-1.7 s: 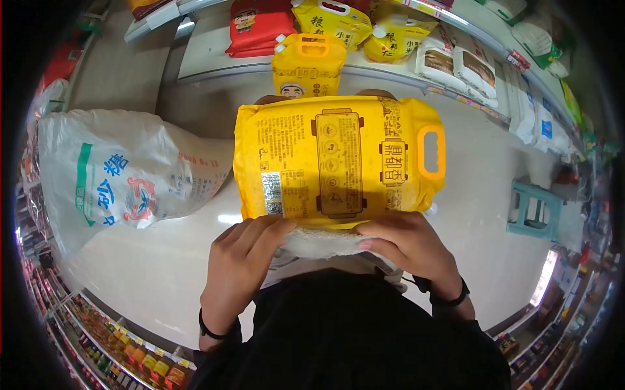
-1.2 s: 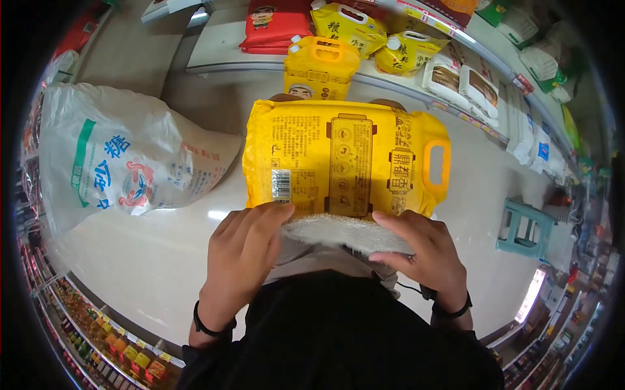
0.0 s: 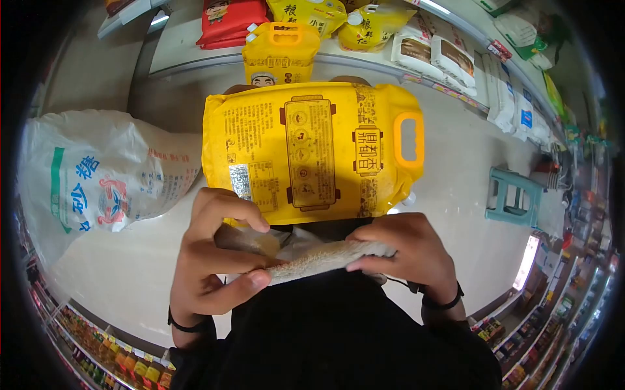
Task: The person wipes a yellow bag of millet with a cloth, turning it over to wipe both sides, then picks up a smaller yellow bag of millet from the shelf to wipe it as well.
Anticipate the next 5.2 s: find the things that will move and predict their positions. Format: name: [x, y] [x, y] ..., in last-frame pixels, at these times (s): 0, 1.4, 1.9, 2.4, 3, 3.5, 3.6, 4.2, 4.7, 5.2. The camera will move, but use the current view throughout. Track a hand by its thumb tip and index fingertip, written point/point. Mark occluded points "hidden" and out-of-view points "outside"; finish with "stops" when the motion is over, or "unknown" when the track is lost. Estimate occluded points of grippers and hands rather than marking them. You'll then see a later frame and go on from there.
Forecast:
light gray cleaning cloth: [322, 259] [252, 172] [243, 175] [242, 168] [247, 187] [298, 176] [292, 177] [259, 176] [268, 179] [321, 168]
left hand: [268, 275]/[272, 265] [286, 214]/[285, 174] [257, 197]/[253, 150] [234, 186]/[226, 144] [267, 229]/[251, 174] [325, 224]/[322, 169] [326, 227]/[325, 169] [257, 231]/[252, 181] [261, 227]/[253, 177] [317, 217]/[322, 166]
right hand: [354, 272]/[362, 242] [283, 211]/[277, 158] [272, 208]/[263, 145] [254, 208]/[236, 156] [275, 229]/[254, 175] [323, 219]/[326, 160] [326, 217]/[335, 155] [274, 227]/[257, 167] [279, 230]/[261, 171] [337, 214]/[338, 160]

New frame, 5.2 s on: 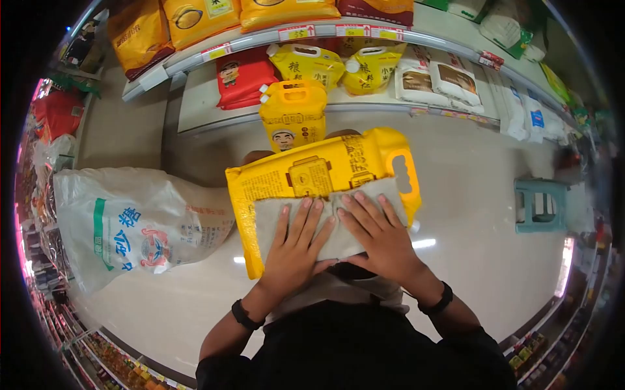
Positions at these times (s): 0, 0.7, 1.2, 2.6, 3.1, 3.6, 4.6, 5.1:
light gray cleaning cloth: [330, 220] [357, 222] [342, 211] [287, 179] [354, 168] [356, 207] [287, 231] [284, 228]
left hand: [332, 262]/[331, 219] [362, 257]/[366, 216] [352, 249]/[346, 206] [288, 197]/[275, 155] [359, 190]/[359, 145] [376, 245]/[390, 206] [293, 264]/[276, 218] [289, 256]/[276, 215]
right hand: [348, 258]/[343, 213] [376, 253]/[383, 209] [363, 239]/[357, 181] [304, 198]/[293, 146] [373, 186]/[374, 140] [388, 232]/[397, 191] [299, 256]/[288, 209] [324, 250]/[307, 198]

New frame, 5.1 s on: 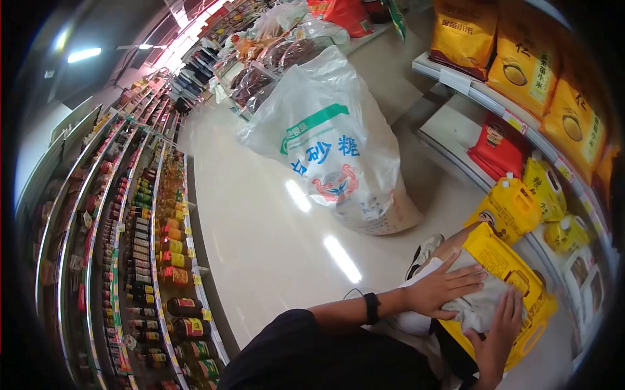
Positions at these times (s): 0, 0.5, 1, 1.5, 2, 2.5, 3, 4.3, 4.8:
light gray cleaning cloth: [474, 295] [458, 289] [446, 308] [465, 329] [485, 332] [456, 329] [465, 324] [472, 326] [473, 317]
left hand: [454, 313]/[481, 284] [442, 303]/[466, 274] [442, 309]/[458, 287] [439, 347]/[455, 334] [449, 363]/[460, 336] [458, 361]/[492, 338] [454, 352]/[496, 306] [457, 349]/[496, 322] [462, 325]/[482, 319]
right hand: [472, 331]/[505, 294] [471, 329]/[491, 298] [439, 355]/[445, 329] [462, 340]/[486, 308] [500, 337]/[509, 318] [475, 338]/[479, 318] [470, 342]/[476, 329] [484, 337]/[482, 331] [482, 344]/[480, 338]

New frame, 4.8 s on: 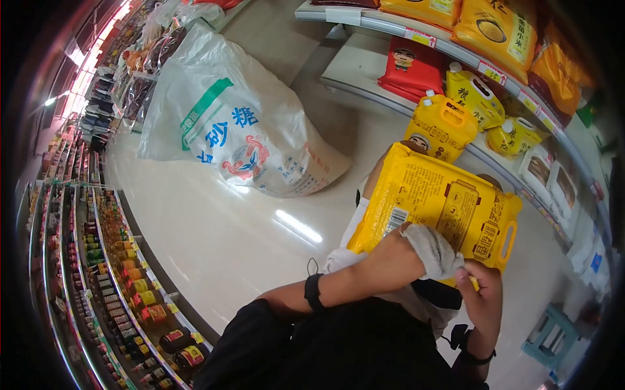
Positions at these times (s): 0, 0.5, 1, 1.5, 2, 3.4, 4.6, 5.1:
light gray cleaning cloth: [433, 251] [432, 287] [426, 307] [425, 311] [433, 308] [426, 266] [426, 252] [437, 247]
left hand: [424, 263]/[445, 250] [415, 293]/[423, 286] [418, 335]/[428, 321] [405, 333]/[417, 318] [414, 332]/[433, 311] [444, 266]/[446, 249] [401, 228]/[429, 203] [394, 231]/[430, 194]
right hand: [455, 277]/[452, 271] [453, 277]/[435, 262] [432, 305]/[426, 277] [422, 306]/[434, 287] [437, 308]/[462, 292] [429, 331]/[427, 326] [441, 254]/[443, 243] [395, 258]/[417, 193]

